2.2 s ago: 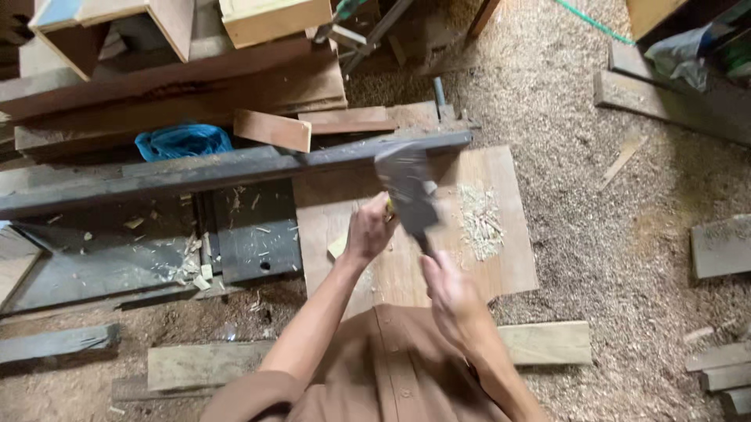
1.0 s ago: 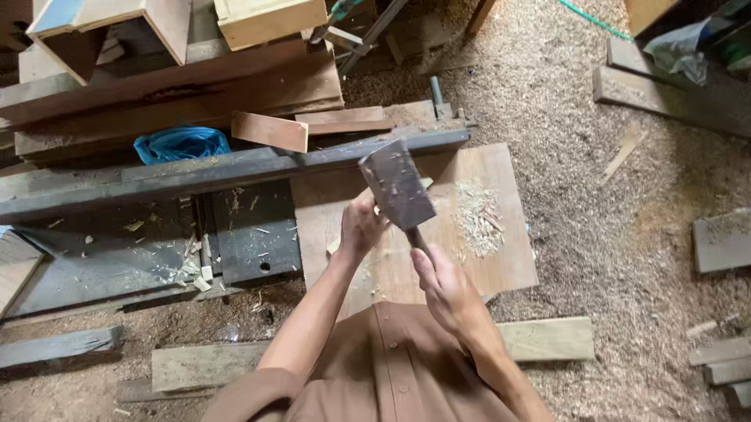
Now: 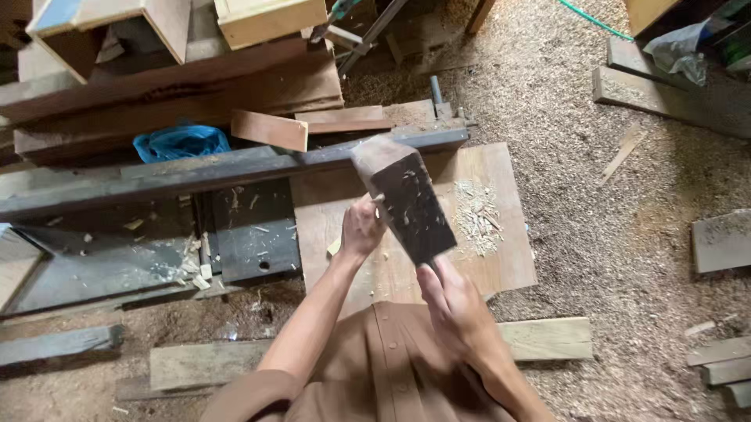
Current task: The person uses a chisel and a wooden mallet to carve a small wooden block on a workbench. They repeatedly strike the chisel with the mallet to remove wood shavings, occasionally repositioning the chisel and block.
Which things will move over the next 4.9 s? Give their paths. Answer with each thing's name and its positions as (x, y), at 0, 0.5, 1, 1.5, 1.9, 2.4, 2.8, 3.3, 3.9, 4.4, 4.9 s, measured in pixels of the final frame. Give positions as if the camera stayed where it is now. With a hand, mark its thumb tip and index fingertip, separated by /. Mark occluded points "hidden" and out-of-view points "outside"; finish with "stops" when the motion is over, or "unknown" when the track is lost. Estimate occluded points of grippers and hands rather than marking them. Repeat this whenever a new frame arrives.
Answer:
wooden mallet: (406, 200) (405, 194) (414, 197) (392, 214) (418, 210) (394, 198) (414, 192) (420, 187) (407, 201) (394, 196) (388, 191)
yellow-handled chisel: (377, 204) (387, 218) (384, 212) (385, 210) (385, 209) (379, 218) (351, 228) (347, 226) (367, 216) (373, 207) (370, 208)
left hand: (380, 202)/(385, 205) (399, 209)/(396, 204) (396, 217)/(389, 202) (392, 225)/(389, 221) (395, 216)/(389, 208) (389, 216)/(388, 198) (372, 228)/(370, 221) (361, 227)/(355, 215) (384, 214)/(377, 212) stops

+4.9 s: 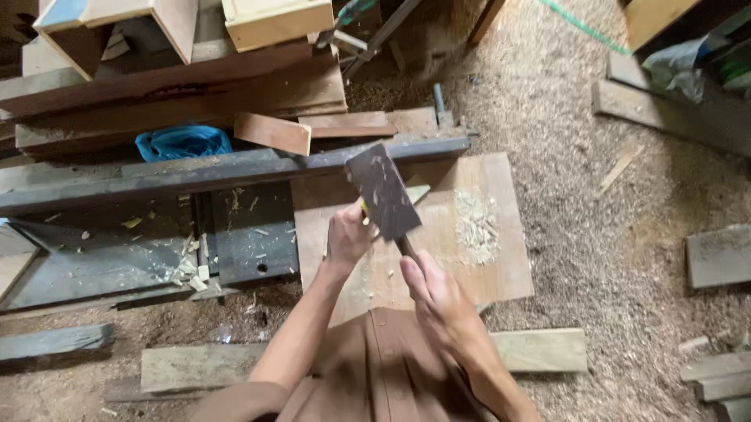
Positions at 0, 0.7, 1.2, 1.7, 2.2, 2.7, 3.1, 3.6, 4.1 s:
wooden mallet: (384, 195) (391, 206) (378, 213) (394, 210) (380, 207) (437, 187) (423, 192) (419, 193) (396, 198)
yellow-handled chisel: (365, 210) hidden hidden (366, 221) (342, 212) (319, 203) (372, 210) (372, 210) (373, 227)
left hand: (375, 214)/(376, 209) (385, 223)/(381, 216) (374, 219)/(379, 221) (380, 223)/(374, 219) (378, 218)/(379, 219) (332, 207)/(325, 194) (377, 220)/(377, 210) (379, 219)/(377, 210) (382, 223)/(388, 215)
right hand: (409, 259)/(414, 281) (416, 267)/(416, 289) (408, 272)/(413, 281) (414, 271)/(418, 289) (408, 266)/(413, 285) (450, 261)/(438, 290) (440, 267)/(432, 295) (438, 267)/(432, 295) (419, 272)/(407, 292)

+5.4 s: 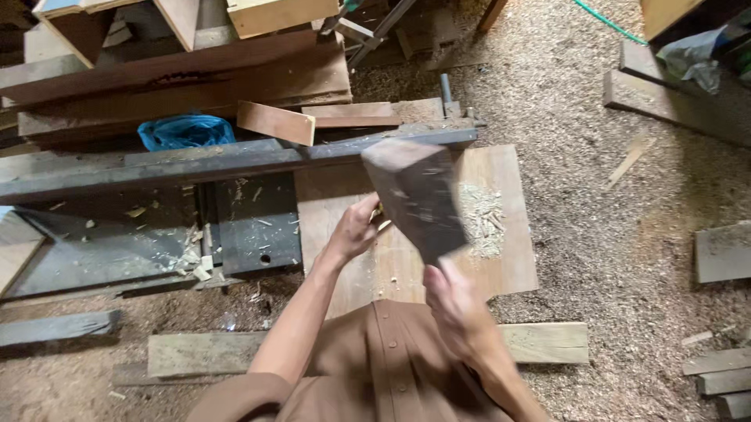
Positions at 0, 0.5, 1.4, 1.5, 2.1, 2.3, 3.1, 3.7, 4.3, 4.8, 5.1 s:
wooden mallet: (417, 199) (402, 193) (425, 194) (423, 206) (416, 199) (399, 195) (405, 195) (411, 201) (425, 202) (411, 202) (413, 206)

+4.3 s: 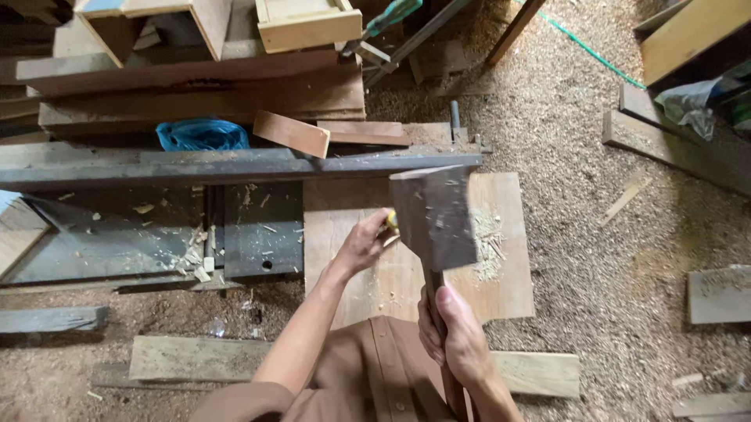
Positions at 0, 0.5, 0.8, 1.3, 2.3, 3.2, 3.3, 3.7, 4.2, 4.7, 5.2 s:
wooden mallet: (434, 219) (421, 218) (423, 222) (415, 212) (419, 209) (419, 229) (415, 220) (411, 214) (425, 221) (418, 213) (418, 214)
right hand: (444, 285)/(423, 306) (433, 286)/(419, 310) (436, 290)/(418, 311) (430, 283)/(419, 311) (434, 284)/(424, 311) (429, 292)/(417, 310) (431, 292)/(417, 312) (428, 286)/(422, 309) (435, 288)/(420, 308) stops

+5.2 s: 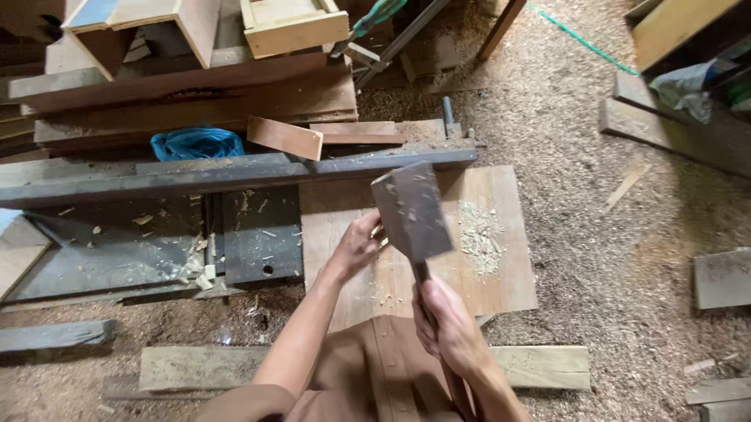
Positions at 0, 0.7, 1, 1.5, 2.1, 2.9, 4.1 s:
wooden mallet: (412, 212) (411, 215) (408, 207) (430, 216) (461, 224) (430, 210) (408, 223)
yellow-handled chisel: (378, 231) (378, 232) (377, 233) (385, 223) (369, 205) (368, 212) hidden
left hand: (379, 242)/(401, 214) (380, 241)/(397, 227) (381, 240)/(399, 220) (388, 235)/(396, 217) (382, 212)/(375, 208) (388, 221)/(375, 214) (389, 224)/(392, 230)
right hand: (431, 283)/(418, 305) (429, 284)/(417, 307) (429, 278)/(421, 307) (444, 277)/(422, 300) (463, 294)/(435, 313) (449, 283)/(435, 306) (429, 285)/(422, 311)

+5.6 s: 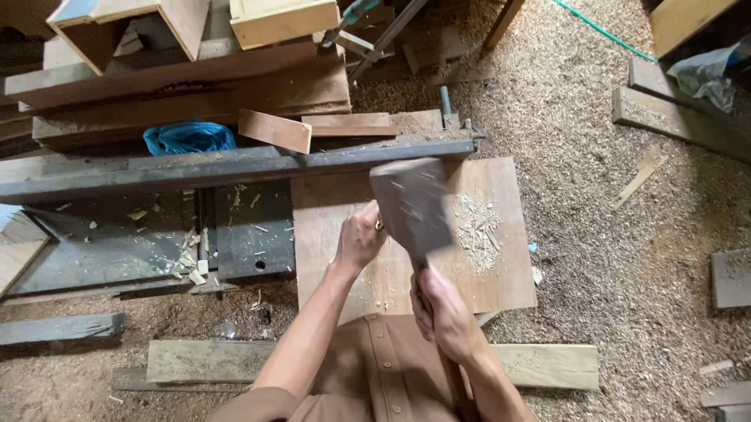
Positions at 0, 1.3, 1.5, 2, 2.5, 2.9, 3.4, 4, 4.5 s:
wooden mallet: (413, 209) (416, 214) (395, 203) (399, 223) (409, 215) (402, 205) (407, 203) (421, 206) (416, 209)
yellow-handled chisel: (379, 223) (379, 207) hidden hidden hidden hidden (376, 214) (351, 213) (353, 230)
left hand: (392, 218)/(390, 208) (386, 216)/(382, 210) (388, 219)/(388, 217) (383, 216)/(382, 215) (391, 218)/(390, 204) (387, 220)/(391, 214) (384, 222)/(382, 217) (375, 212)/(366, 210) (373, 230)/(368, 228)
right hand: (432, 272)/(420, 299) (433, 282)/(429, 303) (420, 274)/(418, 298) (419, 282)/(416, 302) (428, 279)/(416, 306) (420, 277)/(415, 302) (427, 275)/(420, 298) (440, 276)/(431, 301) (434, 279)/(429, 304)

